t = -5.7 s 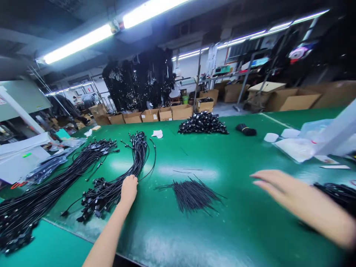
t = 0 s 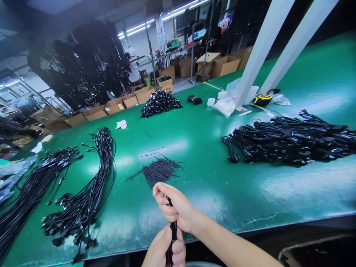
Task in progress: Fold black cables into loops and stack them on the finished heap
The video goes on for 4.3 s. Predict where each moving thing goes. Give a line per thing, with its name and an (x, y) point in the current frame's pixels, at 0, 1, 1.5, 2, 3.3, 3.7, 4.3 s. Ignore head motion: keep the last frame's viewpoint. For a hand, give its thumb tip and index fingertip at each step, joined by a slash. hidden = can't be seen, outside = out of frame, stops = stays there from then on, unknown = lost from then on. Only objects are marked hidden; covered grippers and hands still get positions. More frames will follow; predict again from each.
black cable: (173, 228) (169, 207) (172, 199) hidden (173, 218) (183, 215) (165, 202)
left hand: (170, 225)/(181, 238) (163, 216)/(174, 233) unknown
right hand: (157, 183)/(155, 193) (166, 198)/(160, 215) (162, 199)/(162, 206) (186, 162)/(186, 164) unknown

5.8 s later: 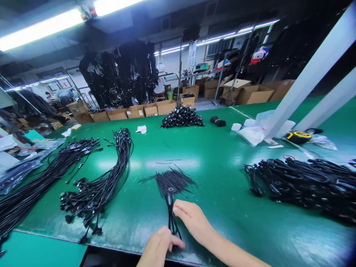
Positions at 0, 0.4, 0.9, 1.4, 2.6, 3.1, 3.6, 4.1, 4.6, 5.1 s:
black cable: (171, 217) (167, 225) (155, 219) (158, 211) (335, 188) hidden hidden hidden hidden hidden
black cable: hidden hidden hidden hidden hidden hidden hidden hidden (130, 166) (146, 163)
bunch of loose black cables: (111, 182) (111, 182) (111, 182) (111, 182) (111, 182) (111, 182) (111, 182) (112, 174) (115, 167) (118, 162)
left hand: (165, 224)/(177, 243) (169, 233)/(174, 220) (155, 206)/(161, 212) (156, 207)/(163, 207) unknown
right hand: (173, 213)/(179, 224) (166, 234)/(171, 240) (176, 237)/(171, 226) (174, 230)/(169, 224) (323, 185)/(310, 187) unknown

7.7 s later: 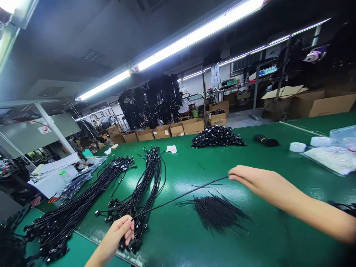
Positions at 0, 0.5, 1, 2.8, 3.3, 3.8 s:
black cable: (181, 197) (219, 251) (181, 214) (209, 243) (219, 252) outside
right hand: (231, 179)/(229, 181) (226, 246)/(235, 252) (261, 236)/(248, 229) (219, 231)/(207, 243) (224, 229)/(218, 241) (215, 221)/(212, 238)

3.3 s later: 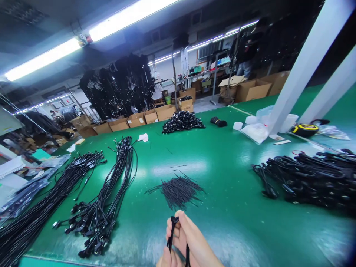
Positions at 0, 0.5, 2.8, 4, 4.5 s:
black cable: (174, 234) (184, 250) (172, 225) (179, 223) (186, 233)
right hand: (179, 211)/(175, 221) (171, 206)/(169, 221) (183, 198)/(186, 199) (180, 255)/(173, 242) (184, 261)/(188, 258)

